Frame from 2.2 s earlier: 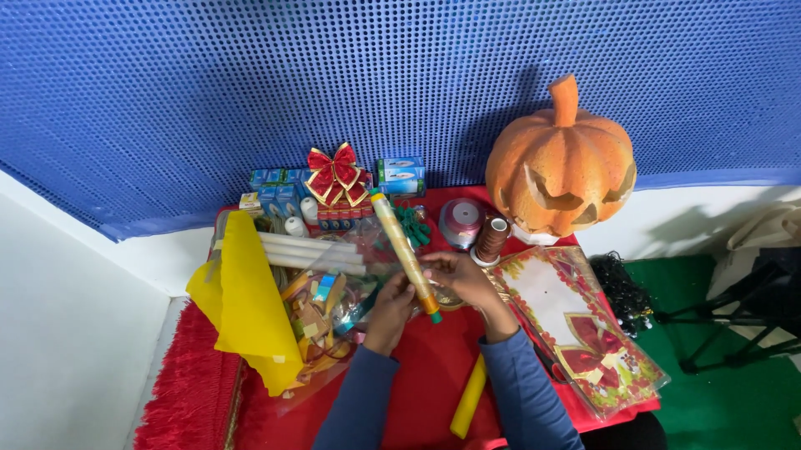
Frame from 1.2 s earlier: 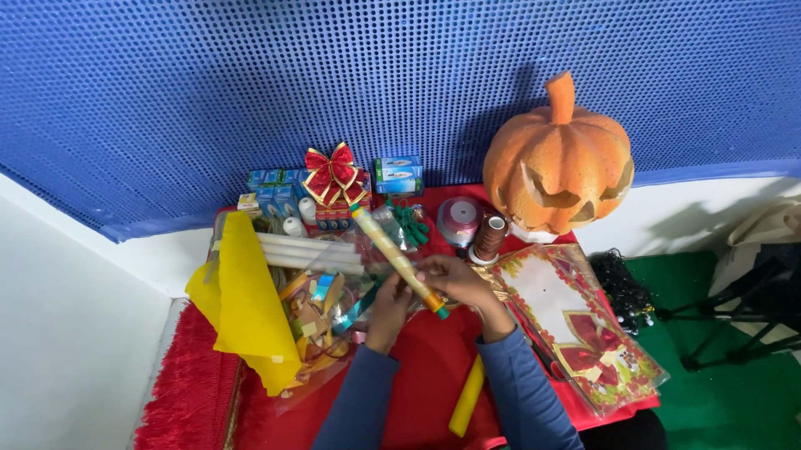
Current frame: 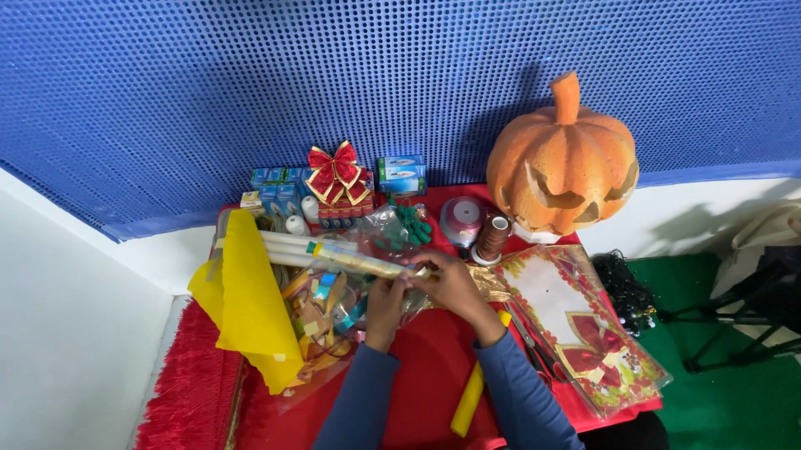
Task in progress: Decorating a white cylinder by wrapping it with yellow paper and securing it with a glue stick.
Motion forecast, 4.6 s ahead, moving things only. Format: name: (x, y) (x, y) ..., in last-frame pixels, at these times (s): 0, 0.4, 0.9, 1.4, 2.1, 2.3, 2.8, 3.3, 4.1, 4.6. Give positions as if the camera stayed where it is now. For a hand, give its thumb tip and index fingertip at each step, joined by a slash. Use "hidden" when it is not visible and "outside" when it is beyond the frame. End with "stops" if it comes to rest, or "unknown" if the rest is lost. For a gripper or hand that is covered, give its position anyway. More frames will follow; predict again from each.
right hand: (403, 287)/(405, 262) (418, 275)/(419, 265) (421, 276)/(421, 270) (419, 281)/(420, 274) (418, 283)/(417, 274) (419, 283)/(419, 274) (427, 274)/(426, 268) (425, 278)/(425, 271) (427, 281)/(425, 283) (418, 267)/(415, 267)

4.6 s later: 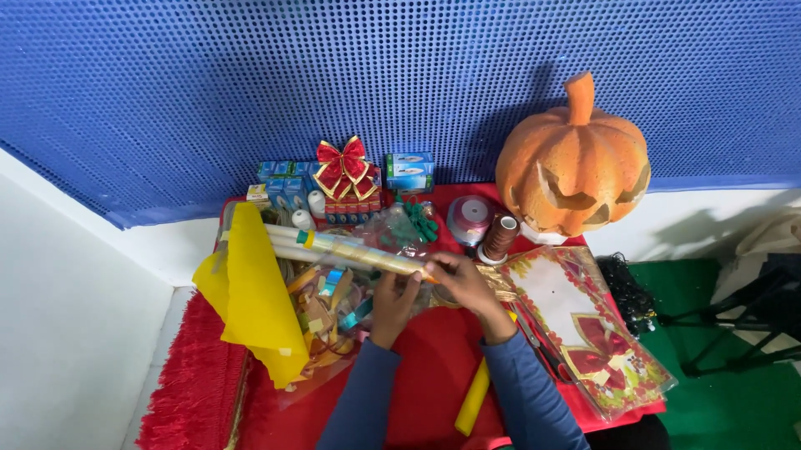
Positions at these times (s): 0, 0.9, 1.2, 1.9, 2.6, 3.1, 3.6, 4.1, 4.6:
ribbon-wrapped yellow cylinder with green ends: (369, 256) (371, 264) (365, 257) (368, 257) (373, 255) (383, 254) (419, 253) (444, 257) (445, 258)
left hand: (418, 274)/(415, 269) (419, 276)/(416, 268) (416, 273)/(412, 263) (418, 274)/(410, 265) (415, 276)/(405, 262) (418, 276)/(405, 266) (444, 296)/(426, 299) (452, 303)/(431, 300) (455, 304)/(432, 298)
right hand: (425, 265)/(422, 265) (421, 274)/(418, 258) (424, 265)/(415, 254) (427, 272)/(417, 259) (425, 276)/(415, 264) (424, 271)/(411, 259) (423, 269)/(428, 243) (428, 263)/(442, 247) (430, 260)/(447, 243)

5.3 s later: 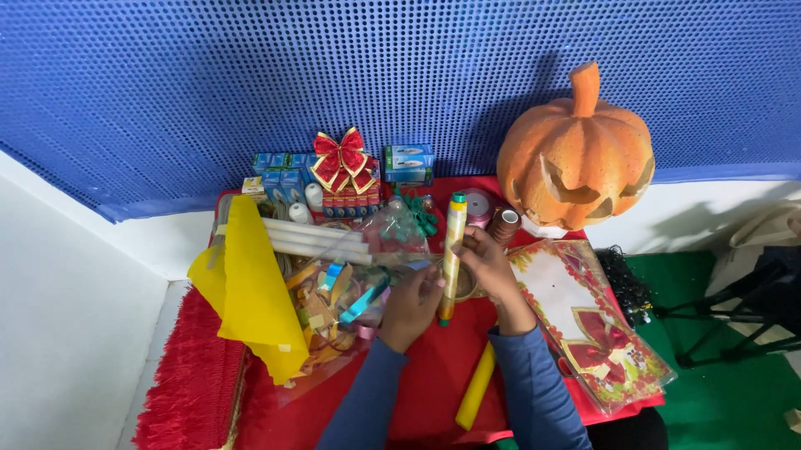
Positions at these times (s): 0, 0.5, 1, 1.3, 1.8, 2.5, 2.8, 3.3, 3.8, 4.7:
ribbon-wrapped yellow cylinder with green ends: (452, 259) (452, 258) (465, 261) (489, 187) (455, 132) (454, 147) (453, 150) (451, 149) stops
left hand: (446, 278)/(435, 268) (462, 292)/(446, 278) (458, 292)/(444, 281) (448, 284)/(445, 274) (445, 284)/(452, 279) (451, 287)/(459, 281) stops
right hand: (452, 246)/(455, 230) (447, 250)/(451, 230) (458, 243)/(478, 224) (497, 174)/(514, 159) (458, 112)/(468, 95) (457, 130)/(463, 110) (455, 131)/(463, 113) (456, 135)/(463, 114) (440, 138)/(460, 119) (440, 136)/(465, 119)

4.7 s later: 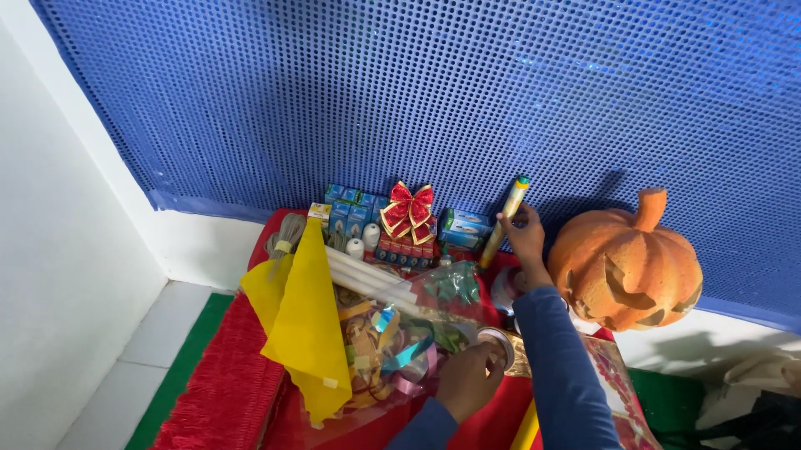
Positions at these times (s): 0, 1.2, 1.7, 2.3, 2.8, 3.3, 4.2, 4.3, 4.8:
left hand: (499, 361)/(502, 360) (499, 378)/(511, 372) (439, 407)/(455, 397) (426, 422)/(437, 411) (431, 421)/(434, 411) (422, 423)/(428, 400) (443, 426)/(447, 393) (446, 427)/(450, 397) (443, 425)/(446, 403)
right hand: (499, 212)/(521, 204) (582, 448)/(580, 436) (557, 433)/(550, 420) (541, 434)/(532, 422) (522, 444)/(506, 425) (524, 445)/(505, 422) (481, 303)/(471, 293) (473, 307)/(462, 294) (439, 323)/(444, 301)

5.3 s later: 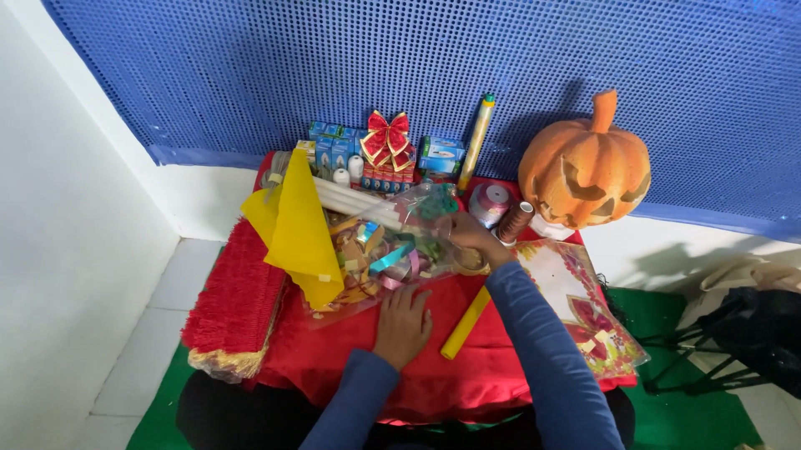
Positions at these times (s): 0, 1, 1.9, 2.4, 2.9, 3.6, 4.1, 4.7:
white ribbon strip: hidden hidden (528, 170) (490, 341) (464, 375) (456, 386) (464, 404) (470, 386)
left hand: (426, 313)/(429, 293) (424, 311)/(424, 285) (422, 310)/(422, 283) (420, 316)/(422, 296) (463, 371)/(462, 402) (452, 369)/(449, 348) (464, 400)/(473, 383) (475, 403)/(464, 394)
right hand: (433, 230)/(432, 226) (448, 212)/(442, 195) (546, 181)/(552, 157) (516, 354)/(511, 349) (498, 402)/(489, 400) (478, 421)/(468, 419) (490, 393)/(471, 379) (482, 406)/(477, 394)

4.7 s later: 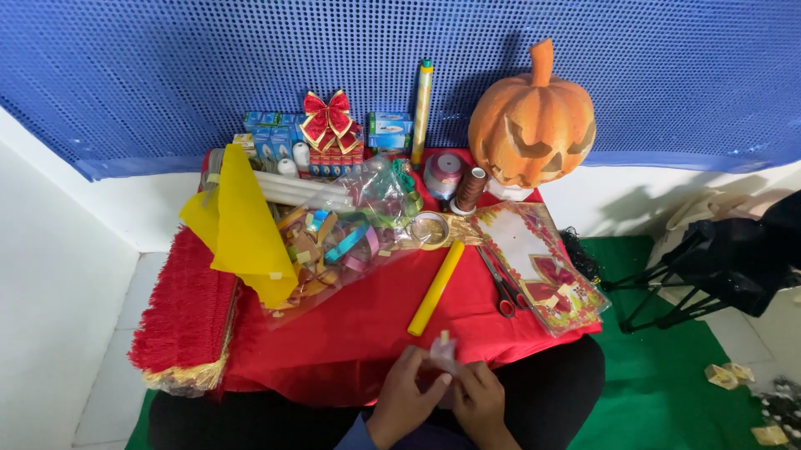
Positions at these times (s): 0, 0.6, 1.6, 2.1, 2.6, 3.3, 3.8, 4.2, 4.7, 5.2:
white ribbon strip: (442, 359) (430, 367) (437, 387) (431, 388) (439, 377) (439, 378) (426, 386) (427, 387) (425, 388) (413, 375)
left hand: (447, 376)/(436, 368) (423, 365)/(426, 367) (428, 379)/(431, 379) (422, 384)/(436, 373) (451, 374)/(450, 364) (451, 376)/(446, 373) (444, 377)/(445, 362) (442, 377)/(444, 369) (441, 378)/(443, 370) (424, 365)/(430, 350)
right hand: (457, 376)/(451, 365) (445, 390)/(440, 362) (591, 314)/(592, 312) (574, 315)/(574, 312) (460, 367)/(453, 366) (458, 367)/(457, 366) (565, 318)/(564, 318) (567, 313)/(569, 319) (558, 313)/(570, 318) (538, 317)/(540, 311)

